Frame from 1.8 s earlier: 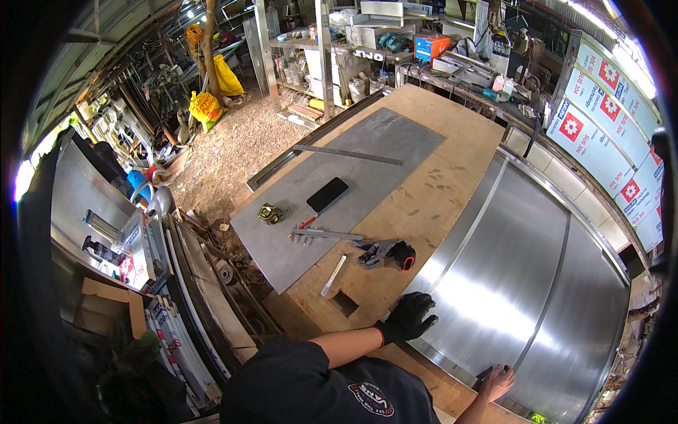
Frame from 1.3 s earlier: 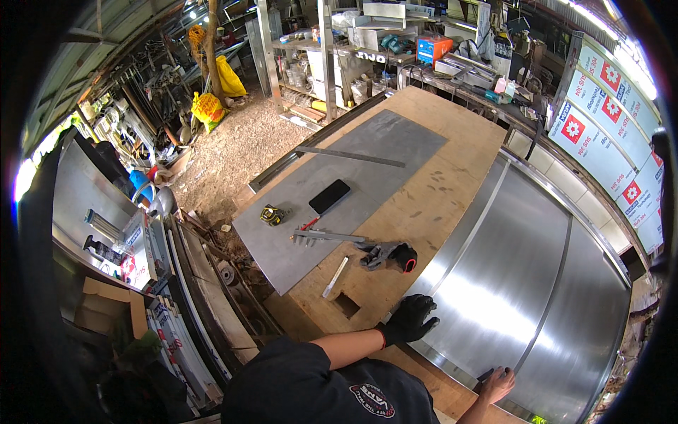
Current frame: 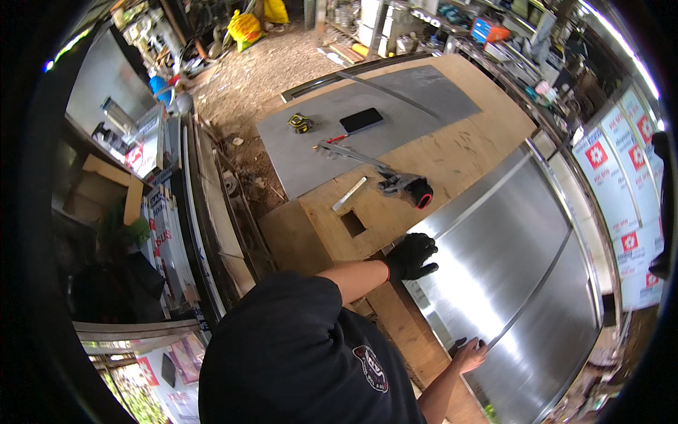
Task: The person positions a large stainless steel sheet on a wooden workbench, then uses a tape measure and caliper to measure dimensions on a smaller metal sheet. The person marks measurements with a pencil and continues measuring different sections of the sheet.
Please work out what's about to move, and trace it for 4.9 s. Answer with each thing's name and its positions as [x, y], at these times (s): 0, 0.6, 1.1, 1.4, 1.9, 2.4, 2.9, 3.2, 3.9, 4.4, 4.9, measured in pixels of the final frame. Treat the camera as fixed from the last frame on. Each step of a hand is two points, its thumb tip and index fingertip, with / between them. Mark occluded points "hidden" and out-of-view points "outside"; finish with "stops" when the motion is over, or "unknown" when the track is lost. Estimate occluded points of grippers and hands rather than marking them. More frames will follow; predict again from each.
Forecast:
red pencil: [336, 139] [336, 139] [336, 139] [336, 139] [336, 139] [342, 147] [309, 142] [326, 163] [259, 96] [243, 79] hidden
left hand: [435, 268]/[433, 252] [379, 316]/[379, 308] [371, 308]/[359, 306] [332, 228]/[327, 232] [317, 151]/[319, 142] [323, 161]/[322, 155] [293, 151]/[292, 149] [309, 167]/[311, 165] [248, 116]/[251, 113] [233, 103]/[238, 102] [254, 60]/[253, 61]
right hand: [476, 340]/[481, 343] [477, 337]/[483, 338] [440, 319]/[446, 314] [424, 288]/[432, 281] [351, 201]/[356, 191] [340, 205]/[350, 199] [359, 230]/[368, 228] [342, 200]/[349, 195] [265, 97]/[271, 88] [246, 78]/[249, 76] [257, 40]/[258, 41]

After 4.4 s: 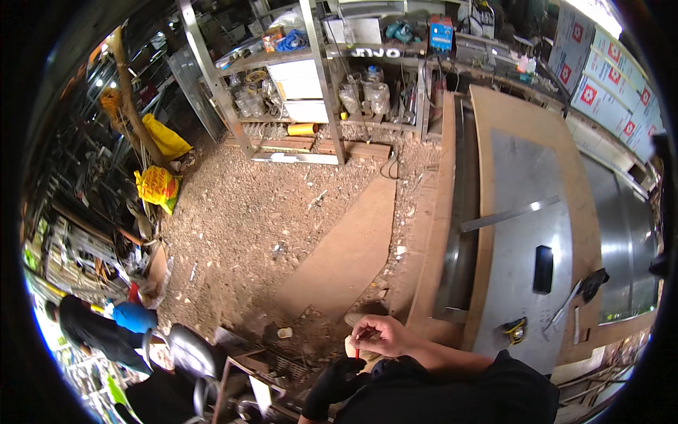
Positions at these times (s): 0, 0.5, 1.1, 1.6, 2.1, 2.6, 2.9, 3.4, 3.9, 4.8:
red pencil: [357, 351] hidden hidden [440, 125] [480, 106] [512, 99] [527, 96] [547, 92] stops
left hand: [362, 376]/[361, 367] [273, 277]/[273, 279] [322, 181]/[327, 178] [386, 127]/[386, 128] [462, 87]/[461, 86] [517, 93]/[520, 83] [514, 86]/[519, 84] [522, 91]/[523, 82] stops
right hand: [355, 343]/[354, 337] [263, 253]/[263, 251] [311, 159]/[310, 155] [433, 129]/[438, 129] [478, 118]/[481, 116] [497, 137]/[505, 136] [505, 134]/[510, 133] [547, 100]/[548, 97] [549, 91]/[547, 87] [547, 94]/[545, 92]

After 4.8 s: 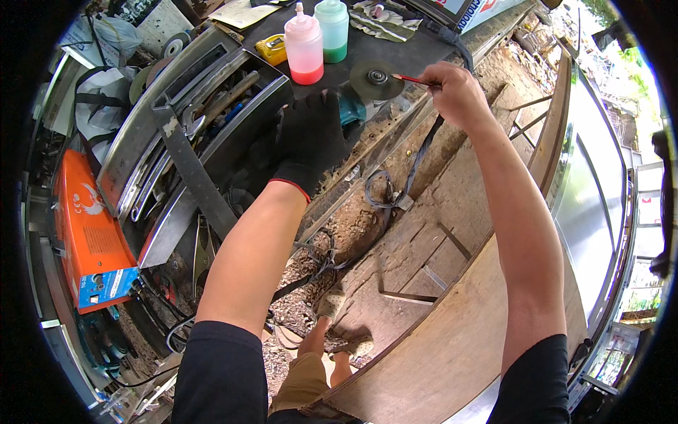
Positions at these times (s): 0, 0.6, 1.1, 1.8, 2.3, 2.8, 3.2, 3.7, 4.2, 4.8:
red pencil: [415, 81] [414, 80] [412, 79] [421, 67] [412, 74] [414, 75] [416, 75] [416, 75] [412, 75] [429, 59]
right hand: [434, 88]/[423, 81] [435, 86]/[422, 78] [433, 83]/[419, 77] [434, 73]/[421, 63] [429, 78]/[416, 69] [429, 77]/[416, 69] [428, 77]/[415, 68] [428, 74]/[414, 68] [429, 74]/[414, 69] [442, 66]/[428, 62]

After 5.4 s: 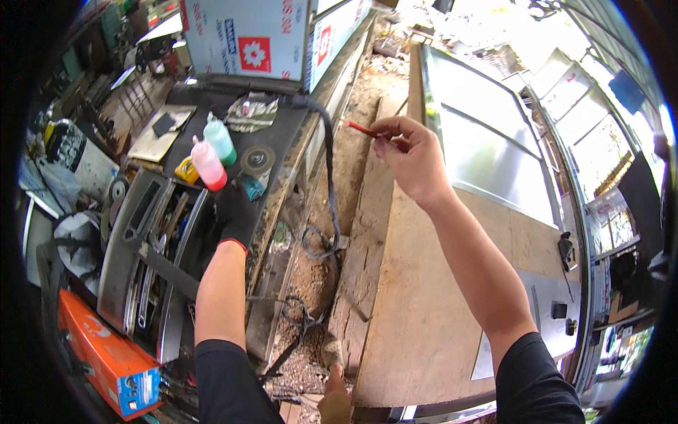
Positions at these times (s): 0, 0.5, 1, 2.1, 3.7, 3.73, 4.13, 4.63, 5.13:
red pencil: [366, 130] [464, 274] [445, 363] outside [578, 374] [578, 371] [591, 325] hidden hidden
teal angle grinder: [250, 185] [253, 178] [255, 201] stops
left hand: [255, 196]/[238, 180] [263, 192]/[247, 168] [432, 346]/[438, 335] outside [554, 383]/[553, 378] [554, 381]/[555, 375] [574, 333]/[575, 327] [560, 331]/[555, 336] [556, 326]/[551, 329]
right hand: [380, 145]/[374, 131] [469, 281]/[463, 277] [452, 381]/[445, 375] outside [581, 376]/[576, 375] [582, 371]/[576, 370] [594, 323]/[586, 321] [577, 287]/[573, 286] [557, 284]/[553, 283]

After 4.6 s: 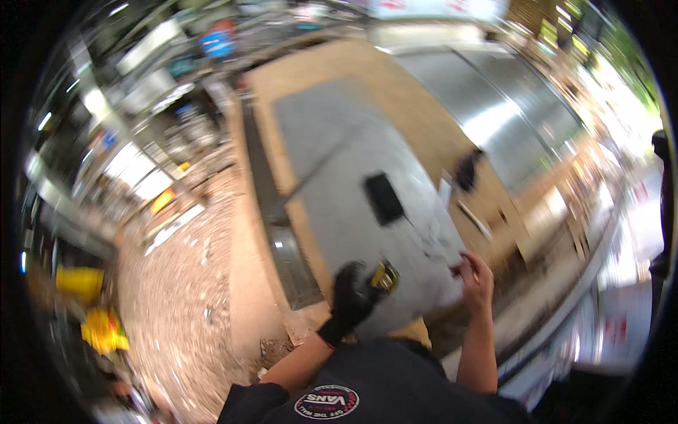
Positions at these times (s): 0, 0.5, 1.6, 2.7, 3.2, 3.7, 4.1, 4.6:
red pencil: hidden hidden [406, 258] [421, 272] [496, 261] stops
yellow and black tape measure: [383, 278] hidden [397, 281] [418, 292] [370, 334] [373, 333] [376, 335] [367, 333]
left hand: [382, 289]/[365, 267] [388, 283]/[375, 262] [408, 294]/[388, 267] [426, 309]/[424, 293] [370, 338]/[364, 333] [374, 335]/[367, 329] [374, 336]/[367, 331] [364, 334]/[357, 323]
right hand: [463, 261]/[460, 254] [446, 234]/[443, 227] [407, 283]/[399, 276] [421, 303]/[415, 291] [477, 281]/[482, 268] [474, 279]/[477, 270] [474, 281]/[476, 268] [501, 250]/[481, 257]

